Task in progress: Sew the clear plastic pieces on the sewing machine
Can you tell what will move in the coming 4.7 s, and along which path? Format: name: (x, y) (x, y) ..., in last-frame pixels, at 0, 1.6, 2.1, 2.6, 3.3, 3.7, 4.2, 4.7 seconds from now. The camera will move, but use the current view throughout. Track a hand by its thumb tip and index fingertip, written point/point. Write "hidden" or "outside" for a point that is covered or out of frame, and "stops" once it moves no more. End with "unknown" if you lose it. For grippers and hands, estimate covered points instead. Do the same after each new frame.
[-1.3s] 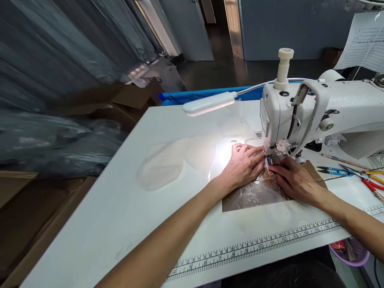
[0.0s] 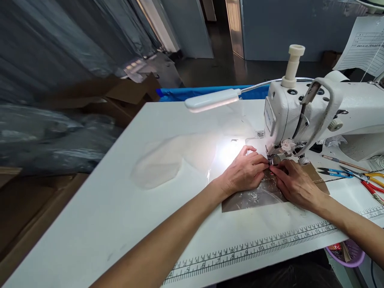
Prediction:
clear plastic piece: (262, 184) (254, 163) (260, 182) (260, 191) (267, 185) (267, 192) (276, 187) (261, 189)
left hand: (261, 167)/(269, 171) (261, 153)/(256, 154) (265, 178)/(268, 170) (267, 180)/(267, 181) (267, 178)/(267, 169) (272, 185)/(272, 194) (281, 197)/(270, 197) (257, 191)/(250, 202)

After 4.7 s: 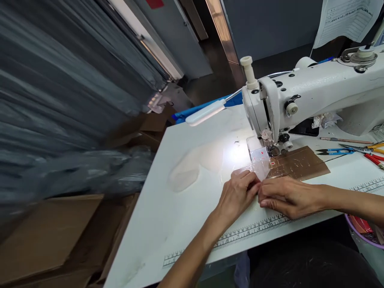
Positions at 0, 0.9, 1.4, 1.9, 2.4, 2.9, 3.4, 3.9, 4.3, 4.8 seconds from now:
clear plastic piece: (259, 176) (270, 182) (262, 174) (266, 178) (266, 181) (258, 179) (262, 174) (261, 171) (261, 172) (265, 175)
left hand: (257, 178)/(254, 188) (268, 170)/(264, 172) (256, 161)/(248, 152) (267, 170)/(269, 162) (273, 176)/(272, 175) (288, 226)/(285, 201) (268, 197)/(269, 195) (268, 194)/(270, 194) (268, 195)/(269, 195) (268, 164)/(266, 159)
right hand: (265, 201)/(268, 207) (277, 173)/(281, 167) (276, 162)/(278, 166) (288, 187)/(296, 197) (339, 223)/(354, 233) (275, 166)/(263, 165) (278, 165)/(266, 167) (279, 165)/(266, 165) (280, 172)/(270, 176) (281, 172)/(270, 174)

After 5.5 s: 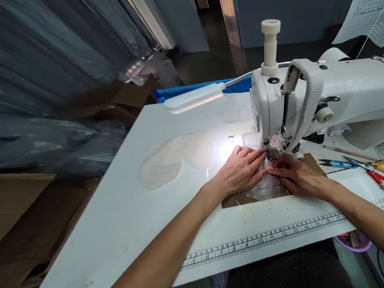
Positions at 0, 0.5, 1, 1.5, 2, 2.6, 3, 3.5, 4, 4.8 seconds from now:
clear plastic piece: (262, 181) (262, 181) (263, 178) (265, 176) (265, 175) (261, 166) (263, 167) (264, 173) (268, 172) (265, 167)
left hand: (266, 169)/(265, 157) (267, 171)/(266, 158) (268, 170)/(266, 158) (268, 172)/(266, 173) (267, 175)/(268, 167) (259, 150)/(255, 147) (260, 173)/(262, 172) (263, 178)/(263, 182) (265, 178)/(269, 181) (268, 180)/(270, 182)
right hand: (280, 175)/(266, 174) (280, 176)/(267, 176) (278, 175)/(267, 175) (280, 175)/(268, 175) (278, 174)/(267, 168) (280, 171)/(267, 166) (285, 163)/(274, 160) (273, 188)/(272, 183) (281, 172)/(275, 173) (283, 171)/(270, 166)

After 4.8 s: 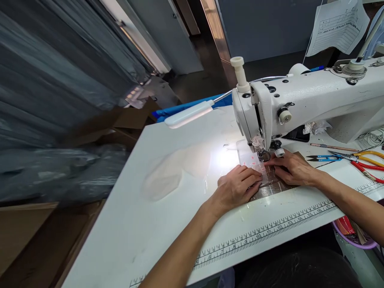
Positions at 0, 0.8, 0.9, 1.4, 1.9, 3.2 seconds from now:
clear plastic piece: (257, 168) (256, 169) (256, 169) (254, 166) (253, 165) (245, 159)
left hand: (260, 179)/(262, 181) (261, 182)/(262, 184) (261, 183)/(263, 185) (263, 187)/(263, 182) (260, 185)/(263, 174) (260, 182)/(256, 162)
right hand: (274, 169)/(262, 167) (274, 170)/(260, 166) (274, 171)/(260, 169) (271, 171)/(261, 168) (269, 169)/(260, 166) (273, 157)/(269, 160)

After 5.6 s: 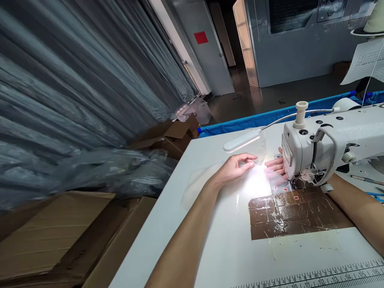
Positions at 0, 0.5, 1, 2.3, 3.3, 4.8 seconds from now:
clear plastic piece: (259, 156) (271, 173) (282, 184) (269, 200) (276, 200) (276, 199)
blue thread snips: (377, 197) (377, 197) (377, 197) (318, 200) (287, 194) (309, 186)
left hand: (254, 163)/(257, 159) (272, 173)/(272, 158) (280, 181)/(278, 174) (278, 189)/(275, 184) (283, 199)/(279, 171) (286, 187)/(277, 170)

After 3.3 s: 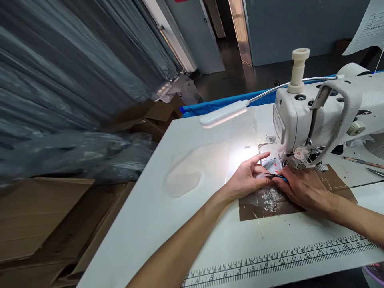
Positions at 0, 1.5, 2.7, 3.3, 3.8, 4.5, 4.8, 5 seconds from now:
clear plastic piece: (265, 182) (265, 182) (268, 192) (268, 193) (268, 193) (265, 152) (256, 137) (250, 127)
blue thread snips: (277, 177) (301, 168) (287, 174) (283, 174) (285, 175) hidden hidden hidden
left hand: (273, 182)/(271, 154) (276, 170)/(268, 152) (283, 179)/(275, 155) (283, 179)/(275, 154) (282, 181)/(276, 155) (261, 155)/(258, 158) unknown
right hand: (275, 179)/(280, 179) (301, 168)/(308, 182) (285, 172)/(285, 173) (279, 174)/(283, 173) (277, 173)/(283, 178) (321, 165)/(319, 174) (325, 159)/(325, 172) (323, 159)/(323, 169)

